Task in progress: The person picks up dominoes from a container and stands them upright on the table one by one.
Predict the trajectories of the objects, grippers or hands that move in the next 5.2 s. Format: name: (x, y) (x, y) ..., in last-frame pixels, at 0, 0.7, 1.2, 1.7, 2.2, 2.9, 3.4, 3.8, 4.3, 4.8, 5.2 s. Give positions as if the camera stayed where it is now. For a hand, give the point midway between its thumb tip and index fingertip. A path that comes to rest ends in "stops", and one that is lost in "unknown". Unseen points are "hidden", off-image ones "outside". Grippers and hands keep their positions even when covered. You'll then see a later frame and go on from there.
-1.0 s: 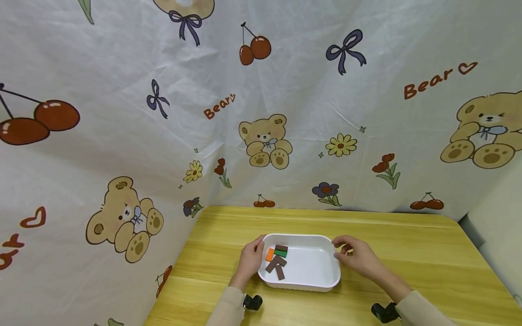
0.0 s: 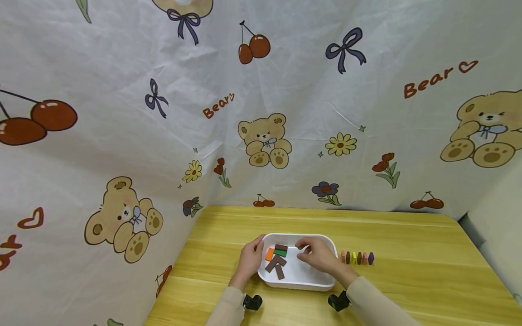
brown domino: (281, 247) (281, 247) (281, 248) (286, 251) (286, 251) (290, 252) (295, 250) (303, 249) (320, 249) (336, 253) (344, 260)
right hand: (301, 254) (288, 255) (288, 255) (293, 257) (292, 255) (295, 256) (299, 256) (305, 255) (321, 255) (337, 257) (345, 263)

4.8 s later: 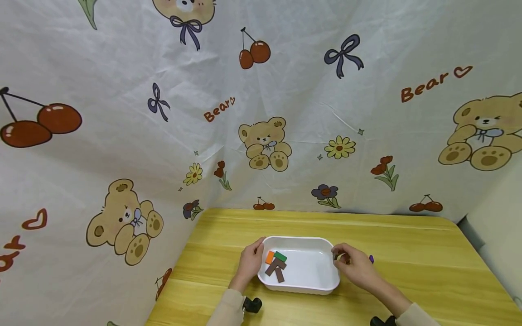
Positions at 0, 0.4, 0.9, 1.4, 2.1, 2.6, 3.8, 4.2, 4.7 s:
brown domino: (336, 255) (344, 262) (346, 270) stops
right hand: (337, 259) (344, 265) (348, 274) (348, 278) (348, 278) (348, 275) (304, 261) (290, 261) (288, 263)

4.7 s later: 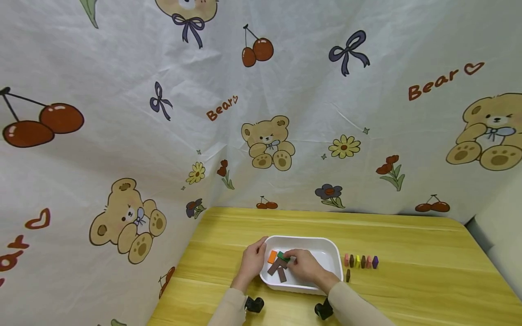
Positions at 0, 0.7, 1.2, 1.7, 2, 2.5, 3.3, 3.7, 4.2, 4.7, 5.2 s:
green domino: (283, 257) (291, 258) (291, 258) (292, 259) (292, 257) (299, 256) (319, 254) (332, 253) (349, 258) (356, 265) (355, 272)
right hand: (291, 263) (295, 261) (294, 261) (296, 261) (296, 261) (303, 260) (321, 258) (335, 257) (352, 262) (359, 271) (359, 278)

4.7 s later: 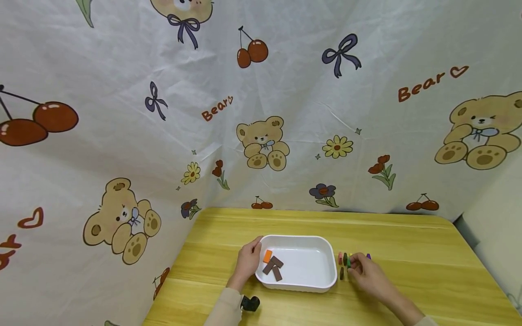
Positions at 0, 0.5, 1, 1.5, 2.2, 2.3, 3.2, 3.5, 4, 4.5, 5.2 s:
right hand: (353, 268) (352, 276) (352, 276) (351, 270) (333, 260) (327, 260) (296, 262) (290, 262) (280, 265) stops

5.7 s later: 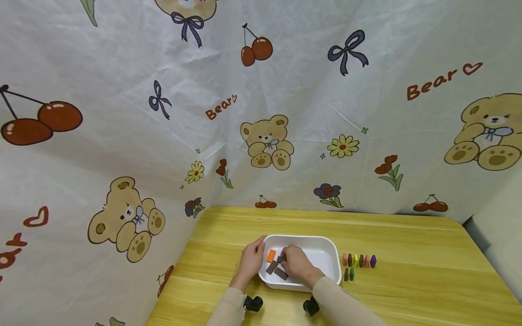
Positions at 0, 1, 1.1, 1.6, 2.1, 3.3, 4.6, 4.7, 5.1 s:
brown domino: (281, 259) (292, 258) (293, 259) (298, 263) (312, 266) (357, 268) (358, 273) stops
right hand: (285, 263) (295, 261) (295, 261) (300, 267) (313, 271) (358, 274) (362, 278) stops

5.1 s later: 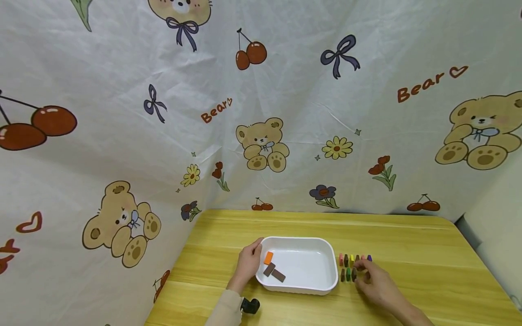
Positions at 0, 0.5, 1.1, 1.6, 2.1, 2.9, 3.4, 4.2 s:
right hand: (359, 276) (352, 276) (326, 274) (308, 273) (293, 272) (282, 273) stops

